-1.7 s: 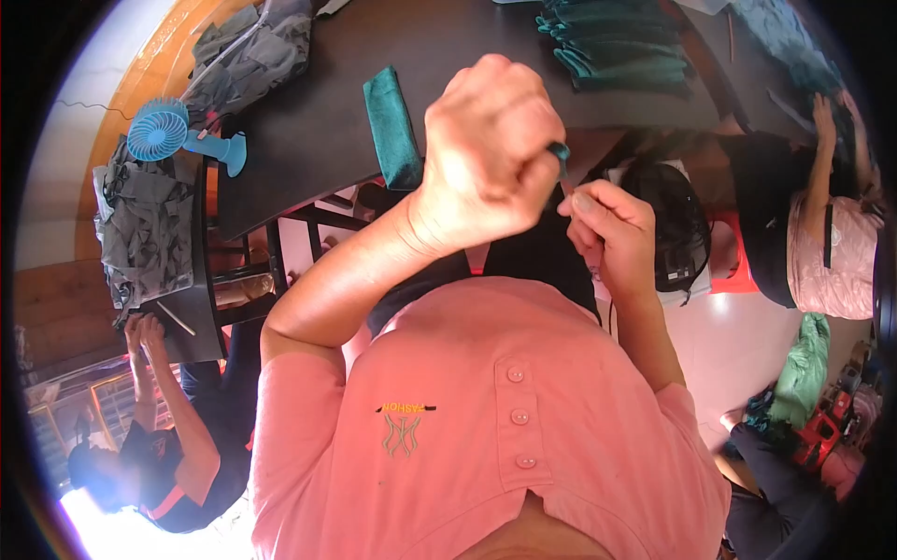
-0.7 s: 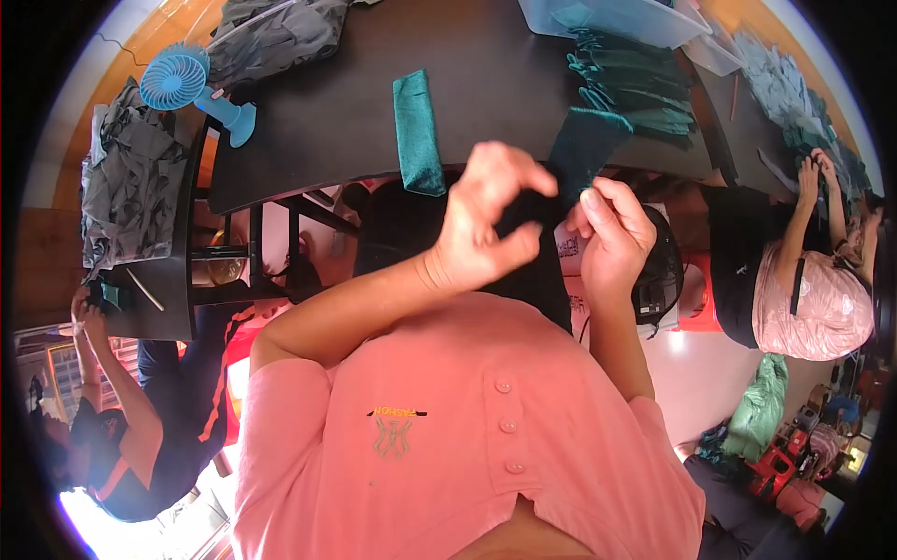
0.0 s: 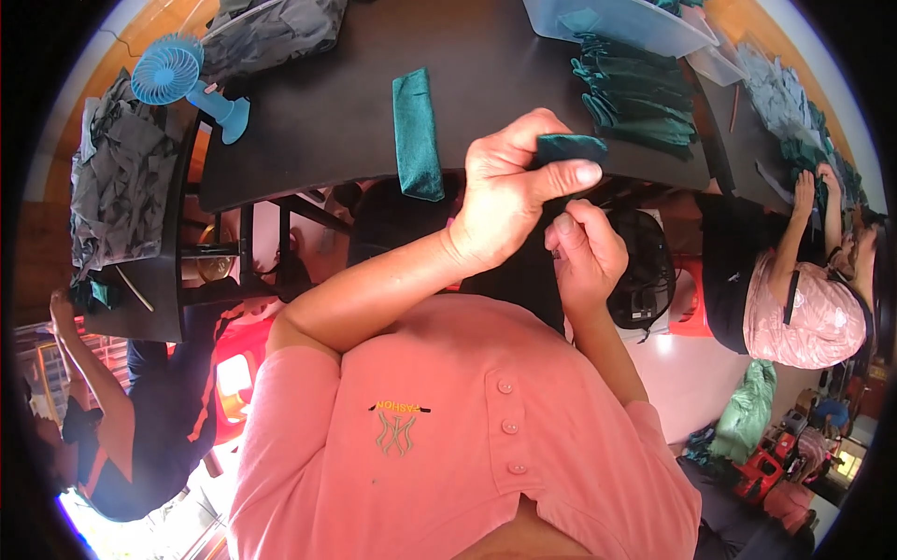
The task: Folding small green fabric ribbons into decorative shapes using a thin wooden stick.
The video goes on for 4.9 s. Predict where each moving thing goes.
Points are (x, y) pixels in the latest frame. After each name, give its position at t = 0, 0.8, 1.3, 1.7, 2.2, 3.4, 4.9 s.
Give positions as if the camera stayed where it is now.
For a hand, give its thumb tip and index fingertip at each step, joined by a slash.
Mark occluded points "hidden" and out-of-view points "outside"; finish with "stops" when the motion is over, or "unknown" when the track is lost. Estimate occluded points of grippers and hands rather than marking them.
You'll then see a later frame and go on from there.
green velvet ribbon: (569, 151) (569, 187) (554, 203) (545, 228) (549, 242) (565, 206) (592, 161)
thin wooden stick: hidden hidden hidden hidden hidden (592, 255) (694, 131)
left hand: (591, 173)/(587, 163) (539, 157)/(550, 122) (534, 147)/(550, 149) (539, 158)/(554, 157) (543, 174)/(552, 175) (548, 179)/(548, 162) (567, 158)/(587, 205)
right hand: (565, 220)/(558, 216) (589, 217)/(587, 215) (575, 226)/(571, 223) (571, 240)/(561, 232) (577, 246)/(563, 243) (597, 232)/(596, 233) (664, 100)/(670, 90)

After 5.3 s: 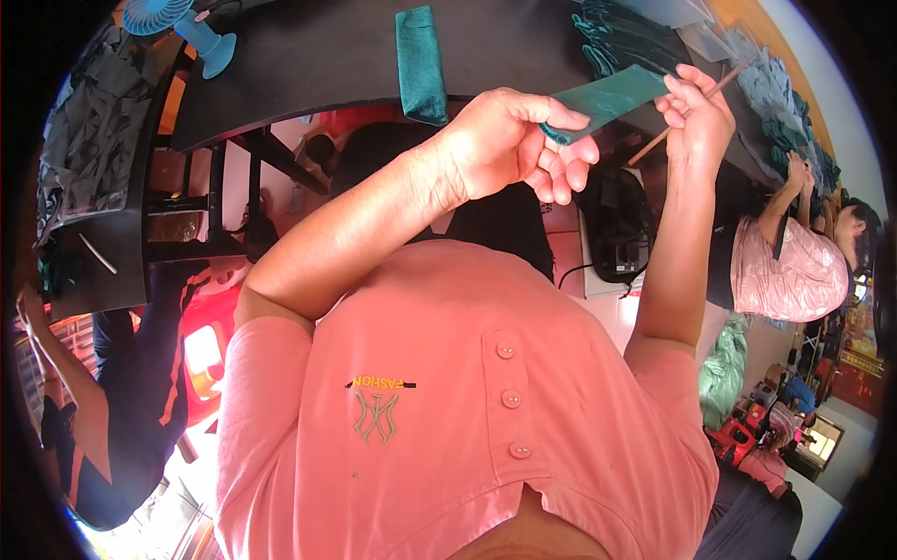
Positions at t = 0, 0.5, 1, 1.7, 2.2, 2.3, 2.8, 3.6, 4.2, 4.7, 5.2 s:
green velvet ribbon: (605, 101) (578, 140) (593, 134) (586, 158) (582, 163) (580, 161) (588, 172) (615, 41) hidden hidden hidden
green velvet ribbon: (421, 63) (421, 63) (421, 63) (421, 63) (421, 63) (421, 63) (421, 63) (421, 63) (423, 65) (408, 78) (403, 70)
thin wooden stick: (684, 116) (679, 125) (670, 139) (669, 136) (652, 134) (654, 132) (672, 134) (655, 48) (576, 116) (495, 164) (496, 157)
left hand: (577, 106)/(587, 156) (587, 119)/(604, 169) (575, 102)/(583, 184) (590, 113)/(590, 118) (590, 141)/(583, 133) (591, 144)/(580, 137) (605, 164)/(601, 157) (583, 47)/(574, 36) (413, 81)/(397, 73) (402, 63)/(398, 63) (408, 62)/(407, 64)
right hand: (670, 77)/(680, 73) (605, 158)/(621, 135) (608, 138)/(624, 136) (609, 136)/(620, 120) (606, 137)/(613, 124) (606, 139)/(611, 119) (628, 128)/(633, 118) (646, 51)/(664, 56) (582, 120)/(562, 135) (476, 132)/(470, 146) (478, 125)/(470, 144)

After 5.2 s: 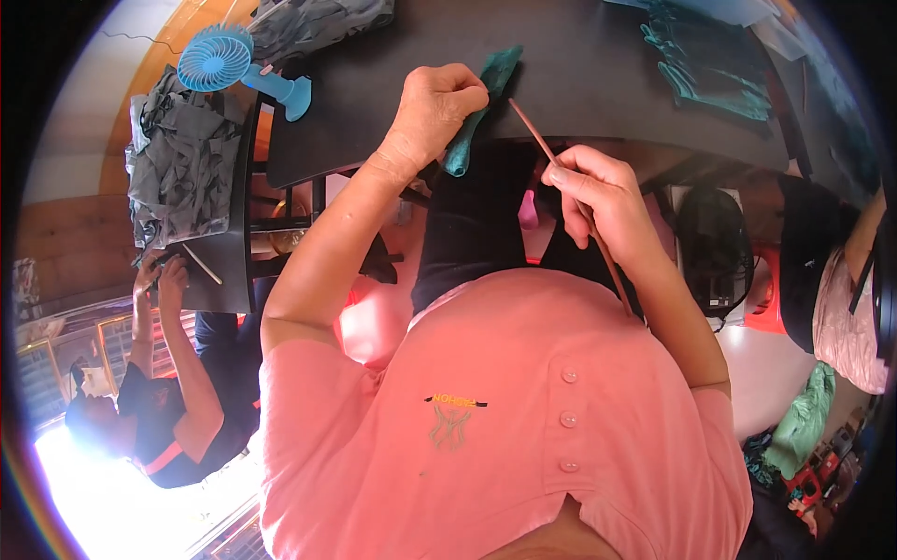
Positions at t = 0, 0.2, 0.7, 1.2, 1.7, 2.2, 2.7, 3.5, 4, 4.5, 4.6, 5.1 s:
green velvet ribbon: (476, 112) (486, 120) (500, 110) (518, 98) (555, 87) (542, 56) (551, 92) (576, 130) (592, 143) (591, 157) (590, 163) (591, 173)
thin wooden stick: (577, 200) (568, 196) (573, 207) (583, 181) (609, 148) (616, 143) (623, 157) (631, 169) (635, 176) hidden hidden hidden
left hand: (483, 100)/(484, 100) (484, 104)/(486, 103) (496, 119)/(491, 113) (540, 88)/(540, 67) (588, 58)/(577, 54) (606, 66)/(584, 35) (623, 67)/(605, 57) (573, 66)/(570, 74) (562, 98)/(582, 63) (559, 124)/(593, 123) (561, 125)/(586, 131) (563, 131)/(579, 144)
right hand: (556, 168)/(552, 185) (544, 165)/(541, 184) (540, 160)/(537, 179) (564, 146)/(544, 155) (617, 164)/(600, 156) (624, 170)/(617, 134) (631, 178)/(625, 139) (631, 185)/(613, 169) (638, 190)/(636, 183) (621, 194)/(611, 205) (621, 196)/(608, 205) (620, 211)/(611, 214)

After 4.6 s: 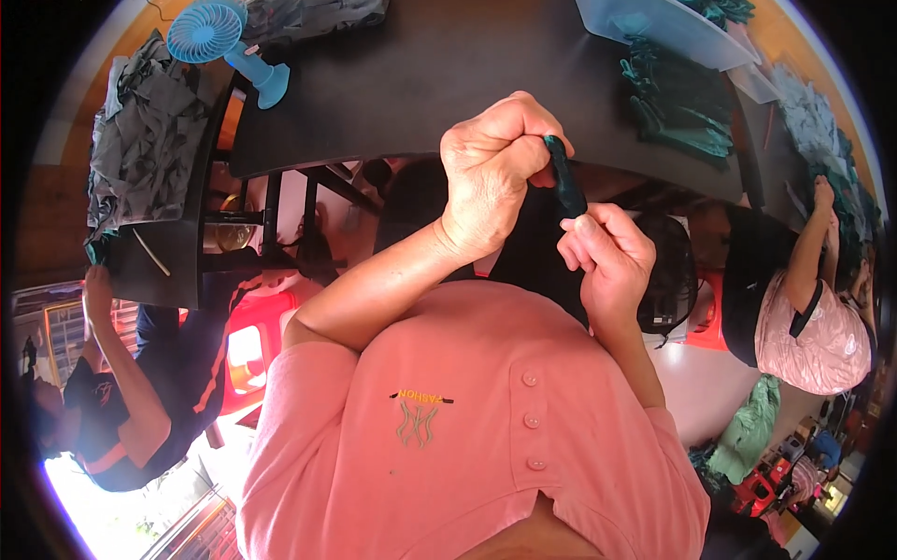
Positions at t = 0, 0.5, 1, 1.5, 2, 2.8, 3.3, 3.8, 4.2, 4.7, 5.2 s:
green velvet ribbon: (566, 182) (569, 192) (563, 189) (581, 194) (560, 207) (604, 129) (569, 165) (581, 160) (575, 156) (570, 161) (571, 171)
thin wooden stick: hidden hidden hidden (576, 289) hidden hidden hidden (594, 207) (584, 211) (584, 208) hidden
left hand: (538, 144)/(562, 153) (539, 150)/(554, 164) (532, 147)/(551, 160) (558, 163)/(573, 181) (541, 154)/(555, 162) (564, 234)/(578, 232) (602, 141)/(590, 117) (620, 150)/(603, 136) (626, 157)/(604, 139) (571, 123)/(565, 133) (548, 140)/(571, 130)
right hand: (583, 215)/(570, 223) (582, 229)/(572, 231) (585, 224)/(571, 230) (591, 221)/(575, 237) (586, 233)/(571, 246) (620, 161)/(611, 164) (599, 188)/(590, 174) (595, 221)/(595, 197) (586, 221)/(588, 194) (595, 211)/(588, 198) (597, 215)/(593, 209)

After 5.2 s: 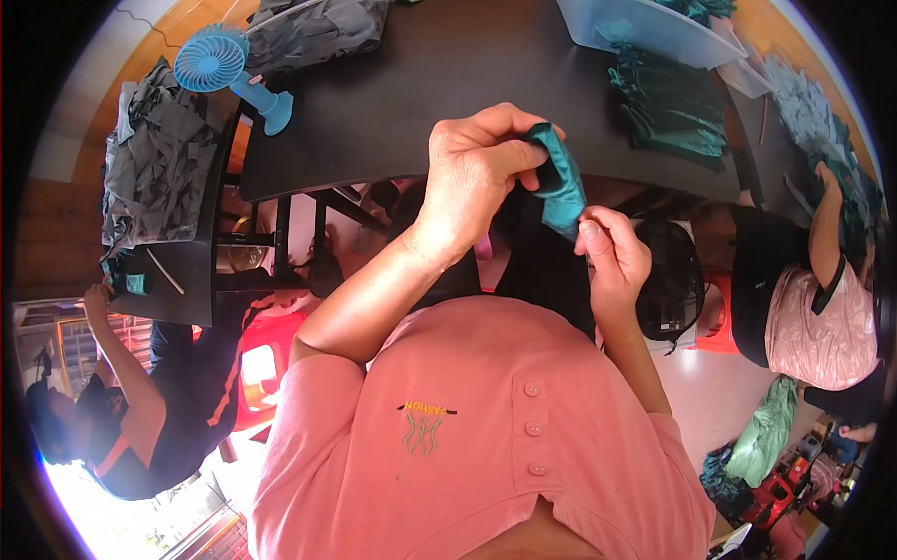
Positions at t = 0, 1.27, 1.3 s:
green velvet ribbon: (561, 182) (572, 210) (570, 211)
left hand: (534, 153)/(556, 142) (552, 172)/(566, 169) (553, 170)/(568, 166)
right hand: (591, 223)/(587, 218) (599, 233)/(600, 231) (598, 234)/(598, 232)

